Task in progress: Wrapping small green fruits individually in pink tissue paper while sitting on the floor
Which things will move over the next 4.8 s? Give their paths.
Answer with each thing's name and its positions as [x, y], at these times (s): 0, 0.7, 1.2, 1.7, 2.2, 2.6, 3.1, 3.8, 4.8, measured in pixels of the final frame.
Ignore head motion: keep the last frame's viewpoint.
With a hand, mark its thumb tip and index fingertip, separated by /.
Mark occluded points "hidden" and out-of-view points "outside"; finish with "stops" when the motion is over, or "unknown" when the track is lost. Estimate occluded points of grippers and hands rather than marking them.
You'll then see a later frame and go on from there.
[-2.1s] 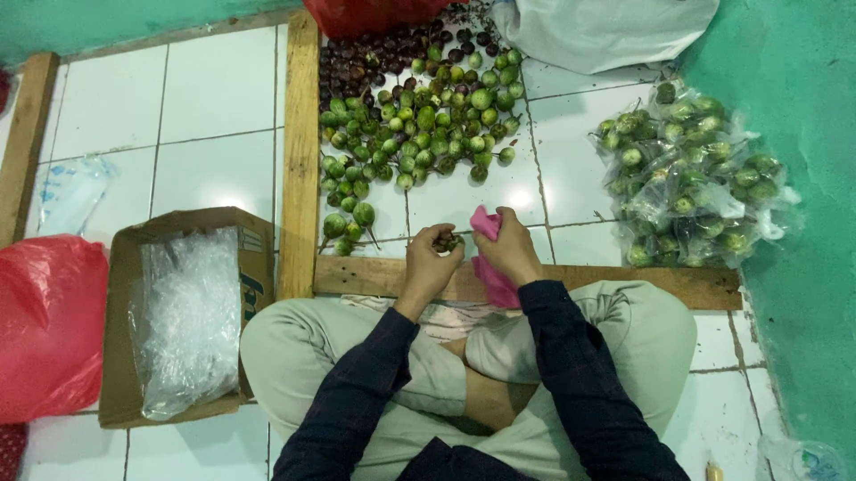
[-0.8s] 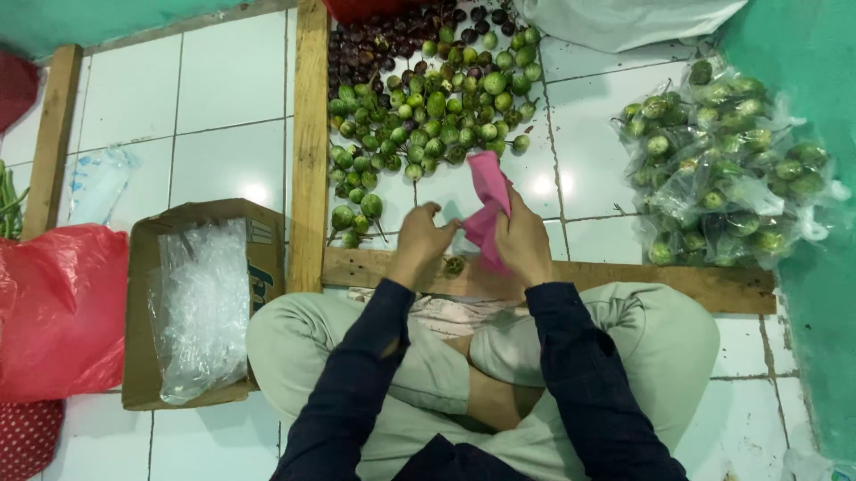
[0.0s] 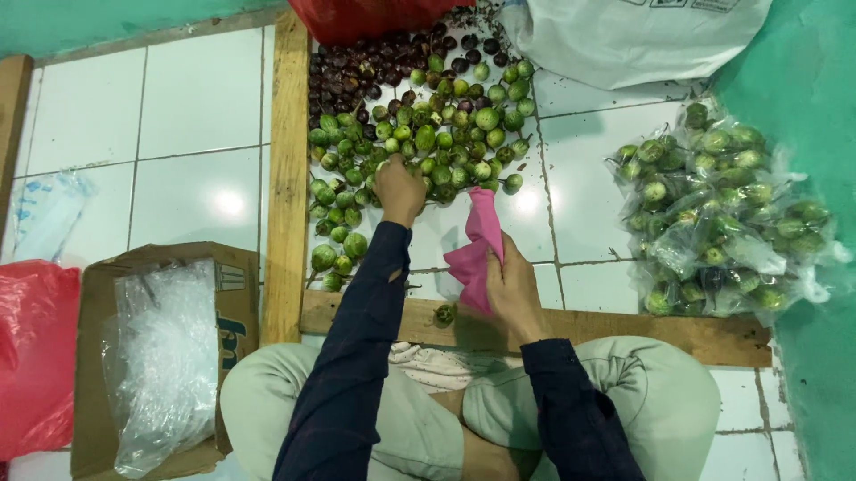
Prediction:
pink cloth: [477, 251] [460, 273] [483, 279] [468, 289] [454, 259] [480, 286] [468, 261] [440, 260] [457, 253]
small round green fruit: hidden hidden [450, 264] [468, 272] [472, 271] [474, 270] [464, 262] hidden hidden
left hand: [417, 169]/[400, 160] [466, 282]/[464, 260] [449, 273]/[446, 243] [473, 288]/[466, 249] [456, 276]/[436, 234] [472, 285]/[461, 250] [462, 276]/[459, 252] [456, 274]/[448, 249] [463, 272]/[453, 247]
right hand: [492, 251]/[488, 228] [467, 269]/[458, 265] [504, 243]/[489, 246] [488, 244]/[475, 259] [449, 269]/[446, 255] [493, 241]/[481, 238] [476, 252]/[466, 250] [446, 282]/[456, 231] [474, 270]/[447, 242]

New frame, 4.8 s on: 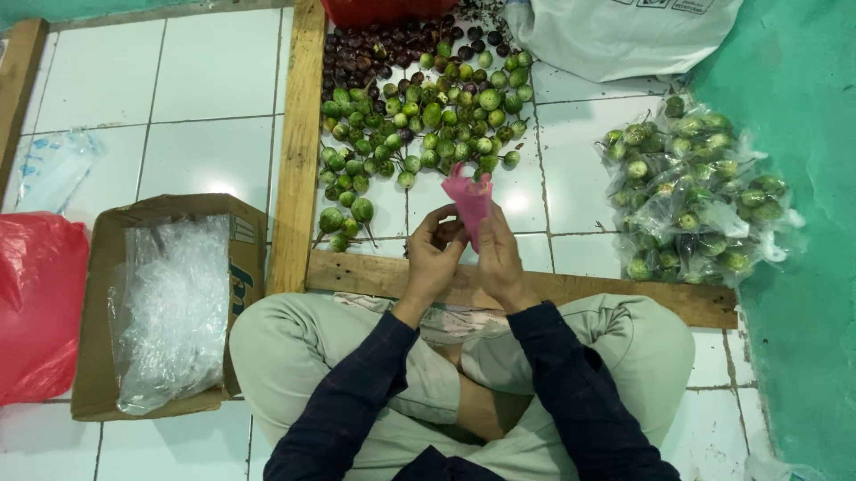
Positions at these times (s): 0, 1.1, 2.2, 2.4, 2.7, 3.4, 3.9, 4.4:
pink cloth: [471, 203] [462, 214] [464, 209] [493, 200] [454, 210] [474, 213] [478, 206] [491, 207]
left hand: [471, 230]/[463, 207] [475, 235]/[470, 214] [457, 226]/[459, 217] [449, 216]/[458, 207] [453, 218]/[454, 216] [448, 214]/[460, 212] [475, 243]/[469, 213] [482, 236]/[470, 220]
right hand: [487, 217]/[461, 194] [467, 217]/[461, 203] [470, 216]/[462, 216] [507, 207]/[487, 223] [458, 222]/[471, 189] [474, 214]/[467, 211] [478, 218]/[465, 231] [490, 208]/[486, 231]

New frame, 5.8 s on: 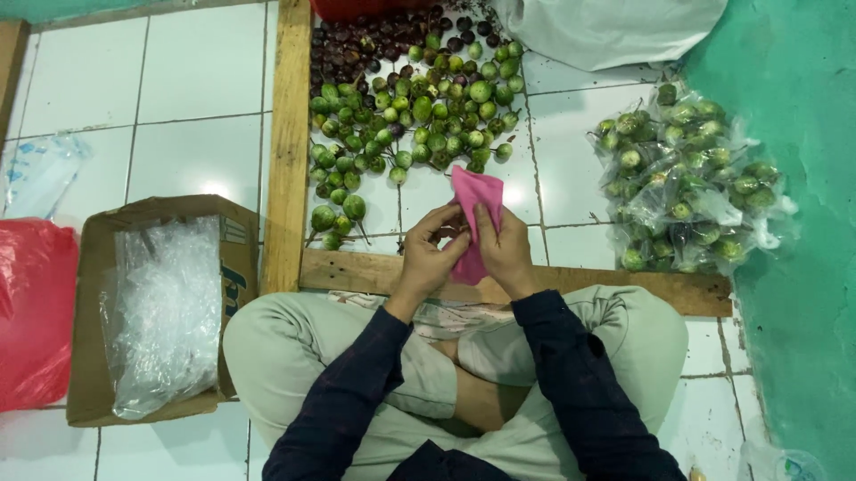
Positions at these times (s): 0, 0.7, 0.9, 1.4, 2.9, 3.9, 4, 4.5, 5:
pink cloth: [476, 214] [474, 197] [475, 211] [491, 208] [479, 213] [479, 208] [473, 213] [488, 217] [460, 207]
small round green fruit: hidden hidden hidden [471, 218] hidden [463, 225] [462, 224] [460, 214] [445, 205]
left hand: [471, 235]/[464, 205] [470, 228]/[458, 198] [473, 230]/[466, 204] [471, 230]/[467, 204] [470, 236]/[465, 208] [471, 236]/[461, 207] [468, 237]/[460, 211] [453, 217]/[454, 205] [451, 217]/[444, 202]
right hand: [477, 207]/[474, 227] [468, 207]/[458, 221] [464, 212]/[462, 218] [494, 203]/[483, 229] [469, 217]/[469, 229] [468, 210]/[457, 216] [462, 215]/[456, 216] [494, 206]/[478, 218] [462, 223]/[452, 218]

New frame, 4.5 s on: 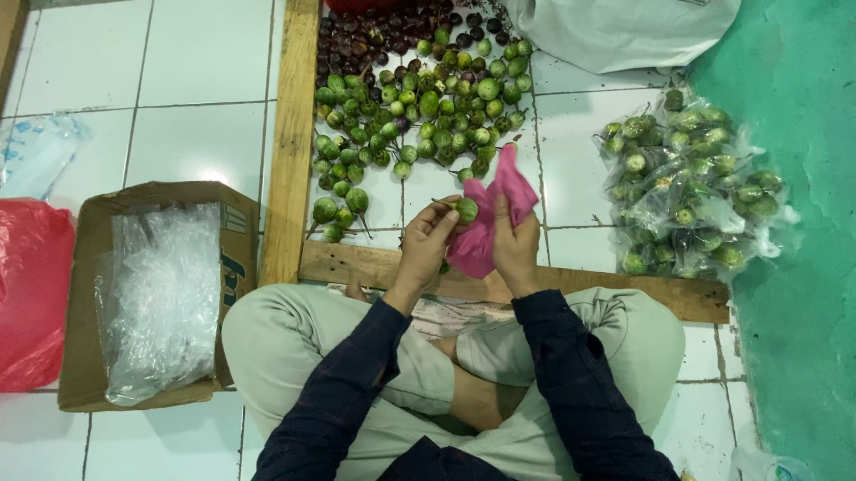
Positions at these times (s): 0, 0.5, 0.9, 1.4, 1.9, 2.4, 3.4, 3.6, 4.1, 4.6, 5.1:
pink cloth: [494, 214] [466, 203] [492, 209] [469, 202] [505, 196] [508, 210] [507, 206] [501, 204] [517, 207] [502, 211] [521, 206]
small round green fruit: [465, 210] [450, 200] [438, 193] [453, 200] [468, 207] [479, 216] [463, 207] [460, 213] [473, 223] [466, 219] [460, 221]
left hand: [458, 213]/[459, 201] [456, 213]/[449, 197] [429, 193]/[432, 195] [463, 221]/[464, 212] [477, 226]/[464, 196] [480, 229]/[477, 205] [465, 214]/[464, 191] [468, 220]/[459, 199] [482, 229]/[477, 211] [477, 230]/[464, 206] [451, 209]/[466, 209]
right hand: [500, 203]/[484, 215] [467, 219]/[457, 214] [504, 192]/[486, 202] [463, 212]/[461, 206] [477, 176]/[469, 199] [497, 185]/[482, 195] [486, 194]/[482, 200] [473, 204]/[467, 189] [484, 200]/[482, 192] [474, 225]/[473, 207] [502, 207]/[504, 186]

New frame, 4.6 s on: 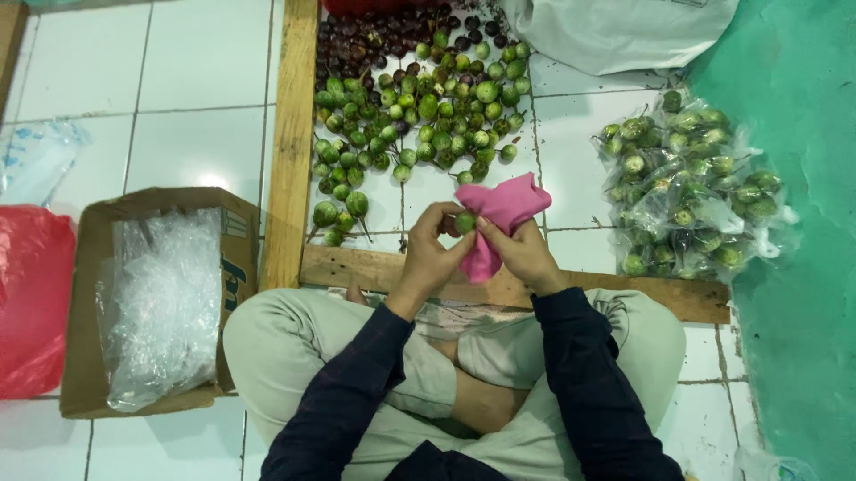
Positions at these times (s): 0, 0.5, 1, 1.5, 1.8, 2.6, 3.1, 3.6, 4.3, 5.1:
pink cloth: [500, 214] [519, 208] [488, 216] [515, 207] [477, 219] [468, 227] [473, 221] [476, 219] [488, 220] [501, 209]
small round green fruit: [464, 222] [459, 224] [450, 235] [459, 221] [444, 231] [435, 233] [441, 234] [441, 225] [451, 214] [448, 208]
left hand: [476, 233]/[462, 210] [449, 212]/[464, 212] [441, 207]/[459, 246] [450, 208]/[467, 215] [439, 215]/[455, 214] [425, 195]/[436, 219] [430, 201]/[450, 239] [429, 204]/[449, 211] [461, 223]/[444, 207] [458, 211]/[447, 203]
right hand: [473, 228]/[471, 211] [500, 210]/[502, 189] [457, 238]/[466, 215] [481, 208]/[488, 190] [462, 229]/[459, 236] [440, 235]/[444, 266] [436, 226]/[444, 253] [431, 236]/[442, 228] [460, 222]/[464, 226] [481, 201]/[483, 208]

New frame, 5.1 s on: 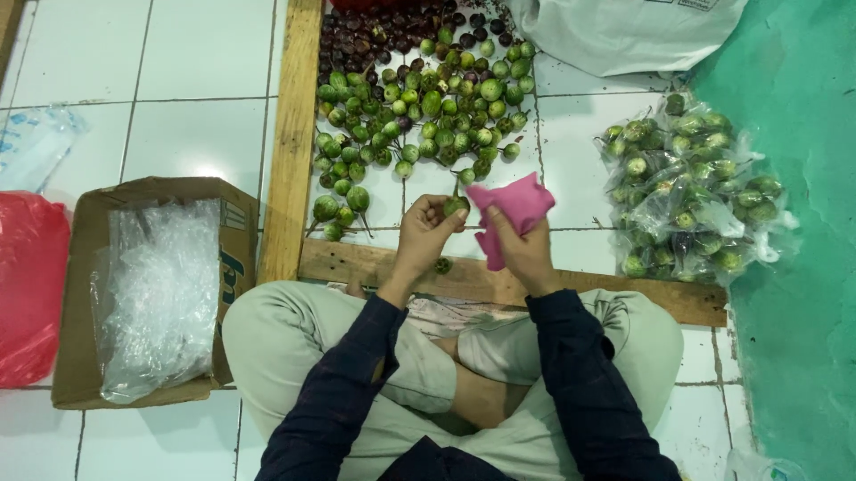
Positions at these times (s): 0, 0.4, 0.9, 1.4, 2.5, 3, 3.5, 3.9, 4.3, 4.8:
pink cloth: [510, 210] [493, 217] [498, 213] [504, 211] [495, 212] [484, 215] [492, 210] [479, 214] [494, 219] [506, 219]
small round green fruit: [455, 207] [460, 210] [464, 209] [468, 209] [461, 210] [443, 200] hidden hidden hidden [477, 214]
left hand: [465, 211]/[453, 202] [469, 218]/[462, 198] [471, 218]/[463, 196] [469, 217]/[463, 192] [448, 208]/[456, 197] [431, 201]/[433, 193] [451, 209]/[453, 204] [452, 211]/[457, 203] [461, 217]/[470, 211] [466, 214]/[470, 207]
right hand: [489, 201]/[491, 208] [471, 212]/[468, 227] [477, 217]/[475, 206] [482, 211]/[483, 207] [475, 210]/[473, 215] [449, 229]/[463, 225] [465, 217]/[465, 225] [454, 219]/[451, 234] [472, 210]/[462, 206] [493, 209]/[473, 204]

